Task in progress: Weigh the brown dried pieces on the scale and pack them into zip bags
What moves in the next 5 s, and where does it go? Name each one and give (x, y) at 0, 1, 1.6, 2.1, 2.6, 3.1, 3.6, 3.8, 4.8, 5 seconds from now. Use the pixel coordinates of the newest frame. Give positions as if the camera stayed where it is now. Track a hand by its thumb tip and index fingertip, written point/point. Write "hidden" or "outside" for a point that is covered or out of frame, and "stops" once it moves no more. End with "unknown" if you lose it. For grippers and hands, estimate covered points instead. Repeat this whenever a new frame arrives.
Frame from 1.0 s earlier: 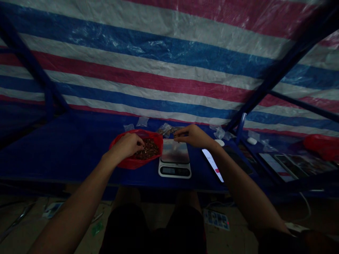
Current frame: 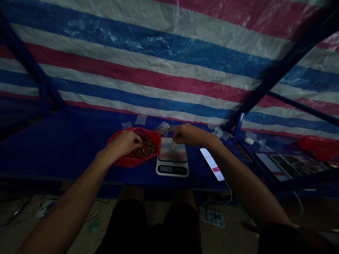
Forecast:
left hand: (140, 145)/(143, 145) (157, 137)/(160, 138) (172, 141)/(177, 145) (173, 142)/(179, 144) (178, 141)/(181, 144) (144, 148)/(145, 146) (144, 143)/(149, 144) (152, 139)/(157, 139) (173, 143)/(179, 144) (172, 144)/(180, 143)
right hand: (176, 142)/(173, 144) (180, 125)/(179, 127) (180, 128)/(178, 130) stops

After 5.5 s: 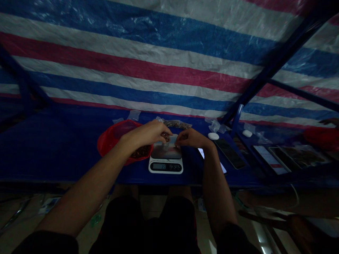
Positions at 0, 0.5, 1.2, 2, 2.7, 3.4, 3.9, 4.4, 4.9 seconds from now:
left hand: (164, 141)/(174, 138) (165, 137)/(176, 132) (161, 130)/(166, 125) (136, 151)/(141, 151) (150, 138)/(153, 139) (166, 138)/(170, 141) (146, 137)/(152, 139) (146, 148)/(148, 147) (137, 142)/(141, 144)
right hand: (176, 144)/(176, 145) (177, 145)/(176, 147) (174, 138)/(173, 140) (171, 129)/(170, 134) (172, 127)/(174, 135) (173, 126)/(174, 132) stops

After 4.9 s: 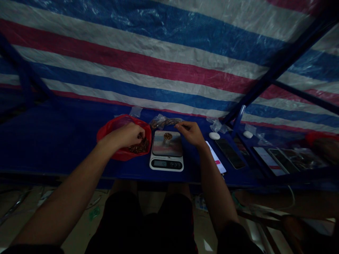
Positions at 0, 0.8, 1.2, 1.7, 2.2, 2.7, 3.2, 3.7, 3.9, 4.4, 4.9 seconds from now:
left hand: (138, 139)/(142, 141) (162, 130)/(167, 132) (169, 134)/(172, 136) (168, 136)/(173, 135) (167, 137)/(172, 137) (167, 138)/(173, 135) (155, 143)/(156, 143) (167, 132)/(168, 133) (168, 133)/(170, 135) (151, 131)/(150, 134) (147, 124)/(148, 125)
right hand: (174, 126)/(173, 129) (174, 125)/(174, 130) (175, 125)/(174, 130) (174, 125)/(174, 130) (175, 127)/(173, 130) (174, 133)/(173, 133) (170, 133)/(169, 133) (176, 127)/(174, 130) (179, 126)/(176, 127) (173, 129)/(174, 132) (176, 119)/(175, 121)

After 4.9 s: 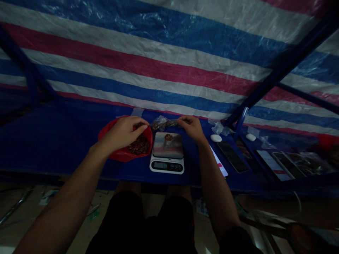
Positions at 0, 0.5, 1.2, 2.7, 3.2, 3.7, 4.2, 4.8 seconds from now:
small clear plastic cup: (168, 140) (168, 140) (168, 140) (167, 137) (168, 136) (168, 131) (166, 126) (170, 136)
small clear zip bag: (161, 121) (161, 121) (140, 111) (161, 134) (159, 136) (160, 133) (158, 131) (152, 126)
left hand: (148, 125)/(149, 126) (164, 122)/(162, 117) (140, 103)/(144, 97) (165, 145)/(168, 121) (164, 144)/(165, 119) (165, 142)/(165, 118) (168, 139)/(166, 117) (163, 133)/(153, 111)
right hand: (177, 121)/(177, 122) (174, 122)/(176, 120) (172, 123)/(174, 123) (167, 141)/(164, 132) (166, 141)/(164, 133) (164, 137)/(165, 126) (165, 133)/(168, 122) (168, 141)/(167, 131)

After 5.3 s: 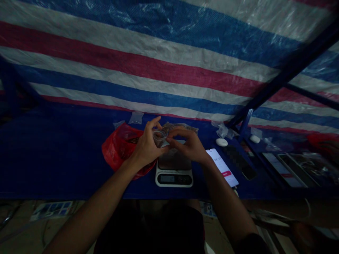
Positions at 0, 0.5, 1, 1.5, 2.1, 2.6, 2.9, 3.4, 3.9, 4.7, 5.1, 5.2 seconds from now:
red plastic bag of brown dried pieces: (126, 149) (126, 149) (126, 149) (126, 149) (126, 149) (126, 149) (126, 149) (126, 149) (118, 142) (121, 156) stops
small clear zip bag: (160, 138) (160, 134) (165, 133) (162, 135) (164, 136) (164, 138) (171, 128) stops
left hand: (173, 145)/(159, 117) (166, 132)/(160, 121) (163, 126)/(161, 128) (159, 127)/(159, 129) (164, 132)/(165, 134) (162, 131)/(165, 134) (157, 126)/(157, 128) (120, 153)/(96, 135) (86, 142)/(98, 139) (131, 155)/(135, 148) (126, 154)/(130, 151) (126, 153)/(130, 152)
right hand: (167, 139)/(168, 142) (166, 129)/(167, 130) (174, 126)/(174, 130) (168, 130)/(169, 134) (167, 134)/(168, 136) (167, 133)/(167, 136) (182, 121)/(178, 121) (164, 135)/(167, 134) (160, 122)/(155, 122) (137, 145)/(137, 144) stops

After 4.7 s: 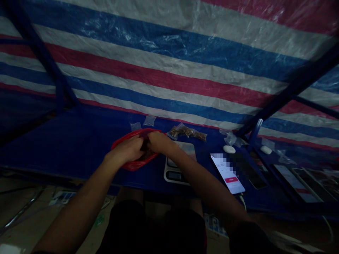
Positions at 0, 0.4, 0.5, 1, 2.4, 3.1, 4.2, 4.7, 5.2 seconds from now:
left hand: (144, 152)/(147, 146) (139, 150)/(143, 149) (140, 149)/(143, 149) (141, 147)/(147, 148) (183, 148)/(189, 147) (185, 145)/(190, 146) (172, 137)/(174, 138) (146, 157)/(155, 151) unknown
right hand: (149, 144)/(149, 143) (150, 142)/(148, 143) (150, 143)/(148, 143) (163, 136)/(158, 139) (190, 127)/(188, 129) (187, 129)/(185, 130) (188, 132)/(186, 133) (185, 134)/(184, 136) (184, 134)/(183, 136)

